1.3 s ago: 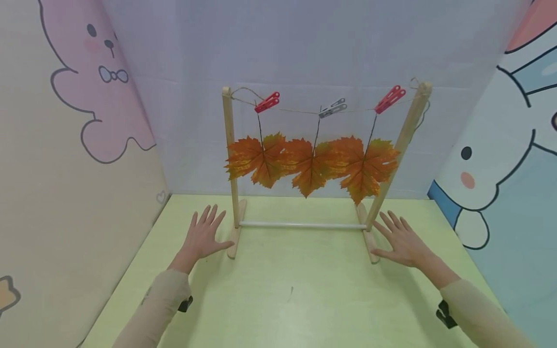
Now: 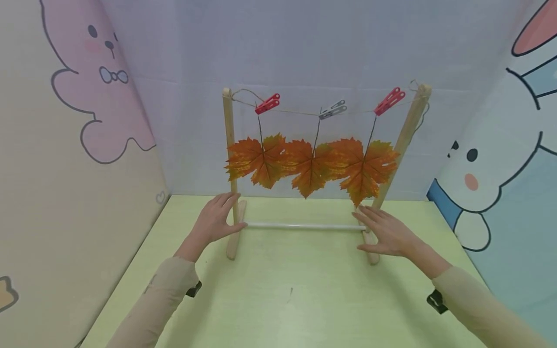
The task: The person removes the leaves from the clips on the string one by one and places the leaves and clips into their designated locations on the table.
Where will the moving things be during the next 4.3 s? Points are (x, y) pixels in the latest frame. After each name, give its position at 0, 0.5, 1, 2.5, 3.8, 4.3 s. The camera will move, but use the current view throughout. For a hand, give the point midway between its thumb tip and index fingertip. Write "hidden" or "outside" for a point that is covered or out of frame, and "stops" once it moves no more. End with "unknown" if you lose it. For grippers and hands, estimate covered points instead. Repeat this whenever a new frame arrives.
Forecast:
left hand: (241, 209) (248, 201) (249, 191) (257, 147) (259, 125) (260, 125)
right hand: (354, 230) (346, 225) (340, 216) (334, 204) (323, 194) (304, 168)

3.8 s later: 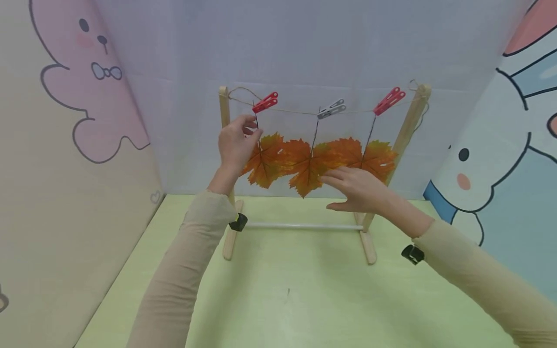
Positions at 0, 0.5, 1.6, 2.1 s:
right hand: (321, 194) (302, 168) (278, 99) (272, 96)

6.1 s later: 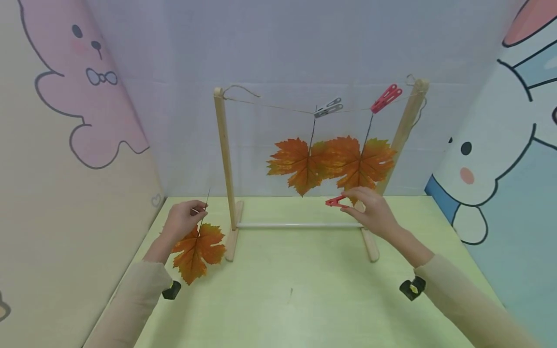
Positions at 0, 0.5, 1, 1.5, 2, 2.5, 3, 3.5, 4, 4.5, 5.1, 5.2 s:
orange maple leaf: (198, 248) (193, 258) (190, 264) (190, 274) (190, 277) (191, 273) (195, 273) (197, 276) (201, 276) stops
red clothespin: (337, 202) (343, 216) (343, 228) (344, 237) (345, 243) (345, 249) (344, 255) (342, 263) (344, 262) (347, 257) stops
left hand: (205, 211) (201, 222) (202, 230) (200, 238) (200, 238) (202, 240) (206, 248) (208, 252) (209, 251) stops
right hand: (339, 203) (347, 218) (346, 230) (347, 240) (348, 245) (348, 250) (347, 257) (346, 265) (347, 263) (348, 259) stops

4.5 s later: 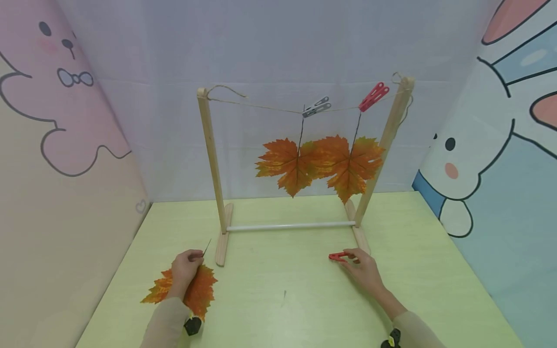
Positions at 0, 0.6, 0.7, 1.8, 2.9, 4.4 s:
left hand: (201, 256) (201, 256) (201, 256) (201, 252) (219, 204) (262, 168)
right hand: (341, 258) (343, 257) (344, 256) (345, 257) (347, 239) (340, 192)

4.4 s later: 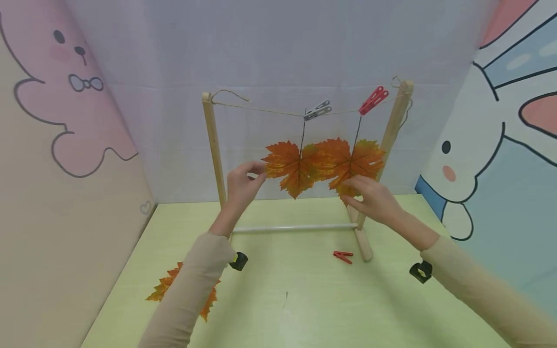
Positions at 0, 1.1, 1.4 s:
left hand: (265, 170) (302, 143) (302, 141)
right hand: (341, 194) (333, 168) (334, 149)

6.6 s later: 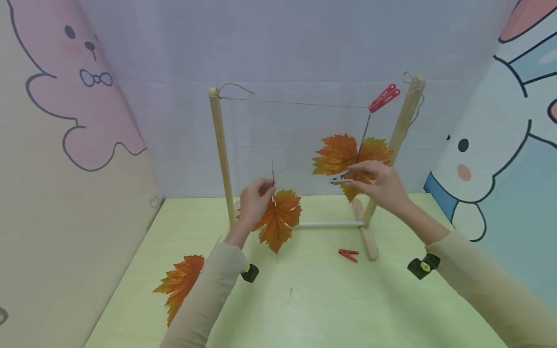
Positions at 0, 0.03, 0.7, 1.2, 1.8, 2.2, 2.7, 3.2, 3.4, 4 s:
orange maple leaf: (276, 217) (275, 218) (260, 229) (253, 241) (251, 264) (252, 276) (254, 286) (254, 291) stops
gray clothespin: (342, 179) (341, 180) (343, 205) (343, 225) (342, 239) (344, 246) (345, 250) (344, 256) (345, 259) (349, 263)
left hand: (274, 186) (273, 187) (257, 198) (247, 207) (246, 225) (248, 237) (250, 246) (250, 252) stops
right hand: (347, 178) (347, 179) (347, 206) (347, 224) (344, 239) (347, 246) (347, 250) (346, 255) (346, 257) (349, 262)

